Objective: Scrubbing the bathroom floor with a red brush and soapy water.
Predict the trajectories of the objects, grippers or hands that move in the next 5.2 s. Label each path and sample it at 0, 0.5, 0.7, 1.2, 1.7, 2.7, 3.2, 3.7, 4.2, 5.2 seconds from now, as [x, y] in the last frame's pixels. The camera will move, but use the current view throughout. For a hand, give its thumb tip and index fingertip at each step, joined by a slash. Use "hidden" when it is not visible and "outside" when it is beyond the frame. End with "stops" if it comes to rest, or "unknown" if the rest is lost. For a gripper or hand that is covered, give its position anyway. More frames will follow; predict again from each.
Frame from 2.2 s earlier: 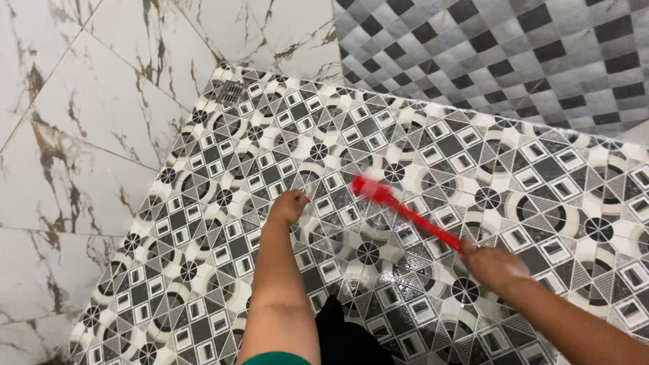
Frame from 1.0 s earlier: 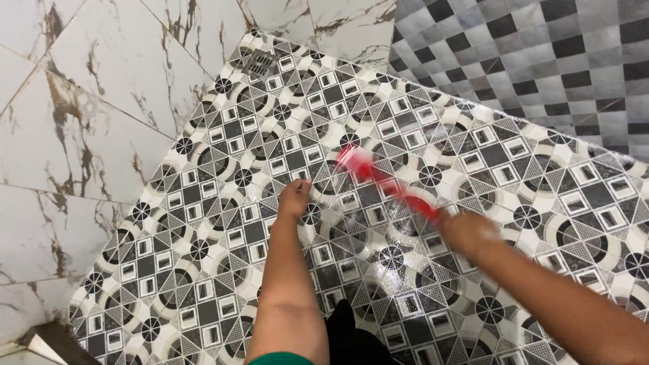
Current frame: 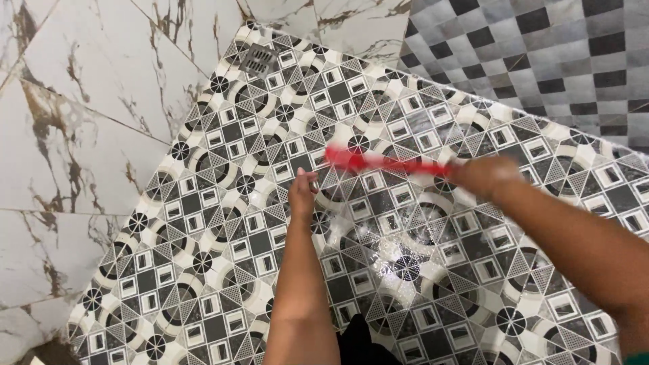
red long-handled scrub brush: [402, 166] [422, 121] [393, 170] [391, 210] [447, 215] [594, 237] [602, 268] [546, 260] [494, 282] [626, 303]
left hand: [300, 170]/[315, 174] [302, 174]/[319, 180] [301, 173]/[318, 180] [302, 173]/[319, 183] [338, 175]/[333, 190] [378, 204]/[356, 205] [404, 203]/[387, 210] [438, 215]/[426, 212] [455, 227]/[445, 221] [610, 298]/[620, 271]
right hand: [446, 168]/[471, 189] [467, 164]/[462, 142] [435, 173]/[456, 198] [446, 211]/[453, 206] [505, 236]/[508, 230] [625, 287]/[634, 290] [637, 334]/[641, 336] [599, 306]/[585, 344] [538, 329]/[539, 316] [596, 288]/[566, 266]

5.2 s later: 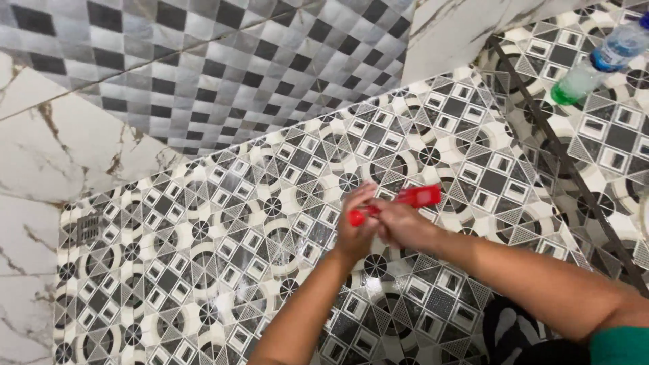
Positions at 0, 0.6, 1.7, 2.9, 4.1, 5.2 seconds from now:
red long-handled scrub brush: [396, 205] [427, 221] [438, 211] [408, 210] [349, 215] [397, 181]
left hand: [376, 216]/[370, 193] [360, 236]/[373, 247] [428, 245]/[412, 260] [409, 218]/[404, 231] [369, 228]/[358, 246] [350, 186]/[359, 199]
right hand: [381, 208]/[367, 206] [386, 236]/[393, 228] [406, 242]/[413, 231] [379, 226]/[384, 217] [325, 226]/[328, 216] [373, 198]/[375, 189]

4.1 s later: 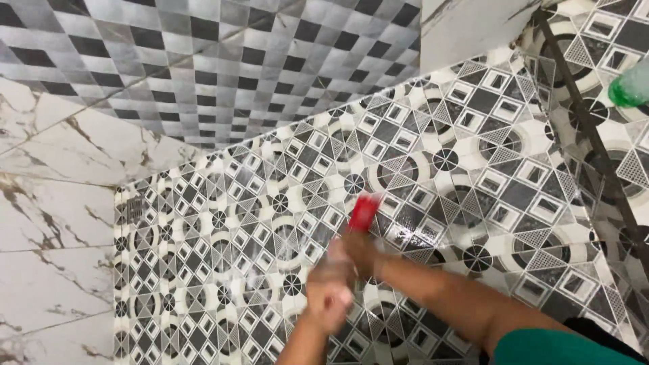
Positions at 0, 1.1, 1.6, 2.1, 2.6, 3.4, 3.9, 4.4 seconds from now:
red long-handled scrub brush: [353, 243] [419, 205] [410, 224] [442, 229] [442, 225] [414, 211] [432, 224] [569, 225]
left hand: [347, 290]/[340, 299] [357, 211]/[367, 227] [335, 217]/[349, 241] [360, 217]/[376, 246] [359, 225]/[375, 255] [394, 249]/[374, 256] [408, 265]/[407, 270] [375, 235]/[397, 235]
right hand: [338, 240]/[343, 229] [395, 213]/[399, 204] [382, 225]/[393, 221] [408, 232]/[418, 228] [411, 226]/[420, 225] [396, 205]/[398, 213] [416, 263]/[413, 269] [627, 247]/[603, 230]

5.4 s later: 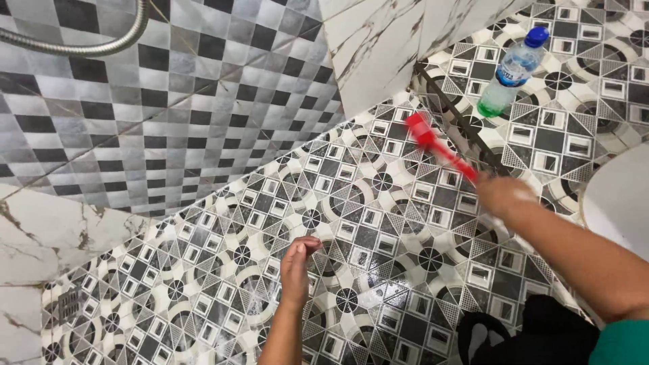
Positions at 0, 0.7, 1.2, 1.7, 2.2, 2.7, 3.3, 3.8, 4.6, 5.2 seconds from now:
red long-handled scrub brush: [452, 159] [484, 177] [387, 201] [393, 172] [436, 150] [435, 122] [458, 162] [451, 210] [315, 245] [367, 248]
left hand: [301, 245]/[314, 245] [289, 239]/[306, 238] [271, 243]/[286, 240] [280, 244]/[293, 241] [279, 243]/[294, 241] [276, 250]/[291, 248] [308, 244]/[320, 245] [337, 253]/[344, 257] [280, 264]/[291, 254] [303, 258]/[307, 274]
right hand: [473, 184]/[486, 199] [531, 204]/[543, 212] [426, 224]/[428, 209] [433, 185]/[441, 181] [455, 176]/[459, 165] [456, 151]/[464, 158] [475, 186]/[481, 184] [461, 244]/[462, 235] [333, 255]/[332, 232] [358, 255]/[359, 248]

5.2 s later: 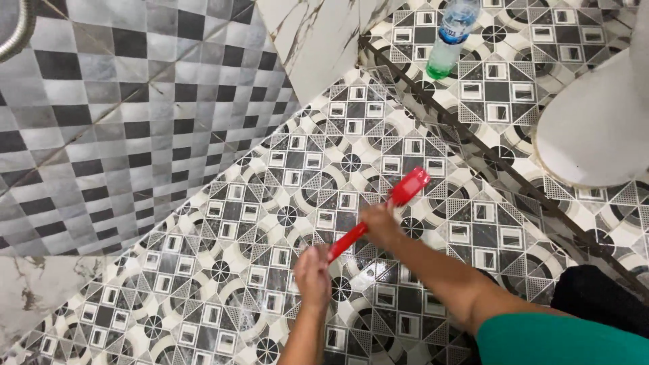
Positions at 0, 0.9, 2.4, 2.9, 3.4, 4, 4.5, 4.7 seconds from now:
red long-handled scrub brush: [367, 224] [375, 230] [354, 239] [340, 252] [328, 260] [329, 246] [342, 226] [346, 210]
left hand: [306, 250]/[315, 264] [320, 252]/[341, 266] [337, 260]/[349, 253] [348, 267]/[353, 280] [343, 282]/[339, 298] [352, 268]/[339, 283] [380, 258]/[365, 268] [353, 244]/[346, 257]
right hand: [359, 234]/[358, 227] [372, 240]/[371, 231] [343, 250]/[347, 240] [332, 265]/[335, 258] [324, 254]/[319, 240] [316, 242]/[311, 244] [337, 226]/[326, 221] [349, 216]/[341, 211]

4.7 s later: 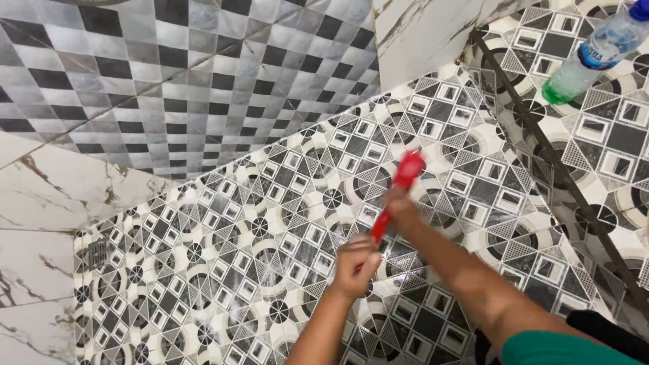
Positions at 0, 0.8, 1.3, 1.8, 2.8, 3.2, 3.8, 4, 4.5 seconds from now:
red long-handled scrub brush: [388, 211] [366, 222] [379, 212] [375, 217] [395, 191] [328, 231] [296, 213] [293, 224] [270, 230]
left hand: [379, 257]/[368, 266] [328, 245]/[336, 261] [383, 265]/[370, 270] [414, 284]/[389, 283] [322, 276]/[316, 240] [230, 289]/[222, 285] [232, 296]/[230, 293] [233, 292]/[232, 285] [232, 293]/[229, 283]
right hand: [391, 213]/[385, 206] [372, 219]/[368, 207] [377, 212]/[375, 207] [369, 197]/[366, 195] [430, 200]/[423, 178] [367, 214]/[372, 201] [330, 215]/[351, 205] [335, 218]/[331, 201] [306, 226]/[327, 220]

